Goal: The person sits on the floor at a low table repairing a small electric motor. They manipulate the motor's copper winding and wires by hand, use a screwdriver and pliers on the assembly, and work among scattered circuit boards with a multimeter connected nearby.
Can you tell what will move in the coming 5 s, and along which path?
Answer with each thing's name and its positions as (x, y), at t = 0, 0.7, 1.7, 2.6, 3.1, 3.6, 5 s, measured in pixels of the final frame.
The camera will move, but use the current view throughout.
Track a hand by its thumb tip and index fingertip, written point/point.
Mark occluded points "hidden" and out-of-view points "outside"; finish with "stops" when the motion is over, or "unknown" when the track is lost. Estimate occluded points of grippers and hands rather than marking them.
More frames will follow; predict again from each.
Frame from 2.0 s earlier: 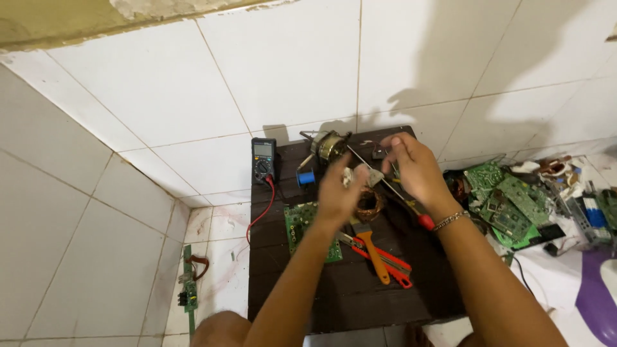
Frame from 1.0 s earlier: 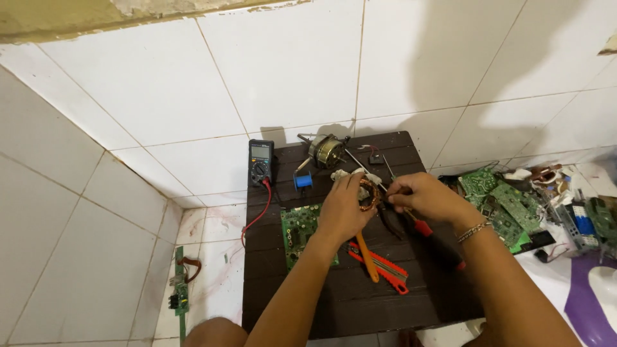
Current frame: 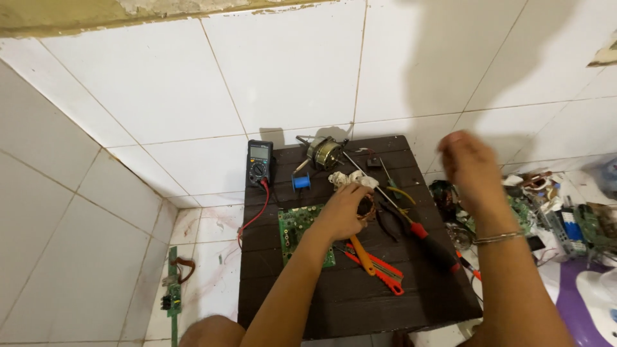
thin strand of wire: hidden (427, 99) (386, 175) (381, 174) (374, 180) (383, 186) (370, 192)
left hand: (364, 223)/(371, 192) (414, 206)/(410, 170) (394, 191)/(387, 161) (376, 176)/(367, 160) (365, 176)/(366, 174) (360, 187)/(358, 185) (368, 191)/(366, 193)
right hand: (452, 134)/(438, 151) (467, 131)/(449, 128) (398, 160)/(389, 163) (388, 168)/(390, 172) (380, 178)/(383, 185) (400, 176)/(402, 178) (375, 196)/(377, 198)

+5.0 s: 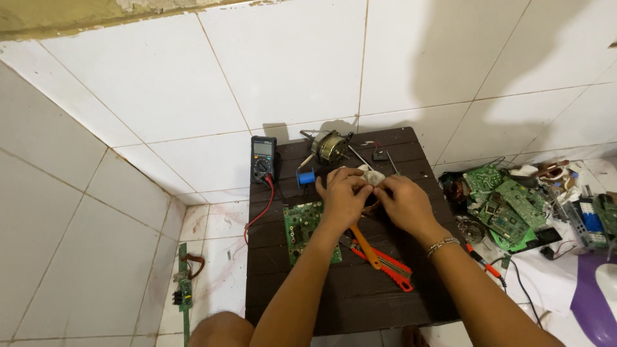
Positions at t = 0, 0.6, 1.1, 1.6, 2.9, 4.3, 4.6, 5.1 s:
thin strand of wire: (373, 188) (388, 181) (385, 184) (384, 186) (380, 192) (392, 183) hidden hidden
left hand: (371, 186)/(369, 189) (364, 190)/(361, 190) (365, 191)/(362, 193) (365, 191)/(360, 192) (370, 188)/(365, 191) (373, 182)/(371, 162) (389, 160)/(384, 140) (379, 212)/(362, 178)
right hand: (378, 192)/(380, 194) (408, 172)/(408, 176) (403, 174)/(402, 176) (400, 178)/(401, 181) (389, 199)/(389, 198) (408, 168)/(403, 183) (382, 196)/(378, 178) (471, 137)/(451, 147)

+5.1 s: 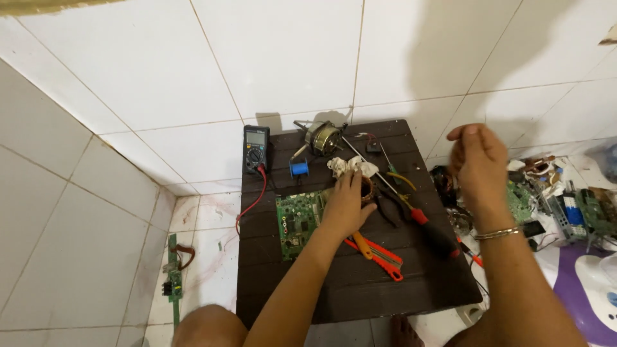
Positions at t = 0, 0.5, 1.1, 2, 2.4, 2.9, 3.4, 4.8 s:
thin strand of wire: hidden hidden (398, 171) hidden hidden hidden hidden (382, 175)
left hand: (374, 205)/(358, 170) (369, 205)/(358, 172) (373, 203)/(362, 172) (400, 180)/(401, 186) (348, 147)/(363, 151) (380, 178)/(381, 184) (361, 173)/(361, 179) (354, 179)/(351, 179)
right hand: (468, 130)/(449, 140) (418, 200)/(419, 206) (419, 162)/(419, 167) (492, 109)/(479, 129) (462, 98)/(455, 122) (431, 133)/(412, 152) (381, 171)/(372, 156) (398, 170)/(398, 174)

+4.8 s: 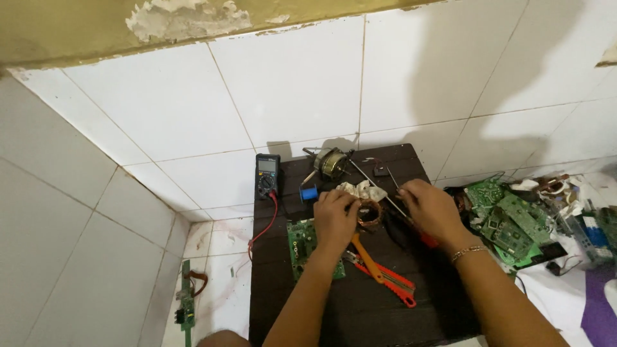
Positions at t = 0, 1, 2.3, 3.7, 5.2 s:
thin strand of wire: (388, 197) (386, 198) (381, 203) (382, 192) (375, 208)
left hand: (360, 202)/(356, 201) (362, 207)/(359, 205) (371, 210)/(366, 205) (374, 201)/(372, 202) (379, 225)/(369, 201)
right hand: (403, 191)/(403, 196) (401, 186)/(406, 197) (388, 208)/(389, 207) (391, 188)/(385, 186) (377, 204)/(377, 212)

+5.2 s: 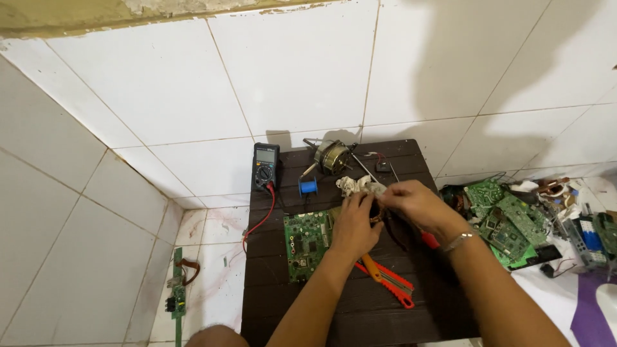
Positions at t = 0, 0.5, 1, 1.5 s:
thin strand of wire: (379, 203) (393, 196) hidden hidden
left hand: (381, 221)/(371, 195) (382, 222)/(374, 195) (374, 218)/(357, 189) (366, 228)/(363, 190)
right hand: (381, 199)/(381, 207) (407, 191)/(406, 199) (446, 154)/(431, 166) (494, 147)/(481, 148)

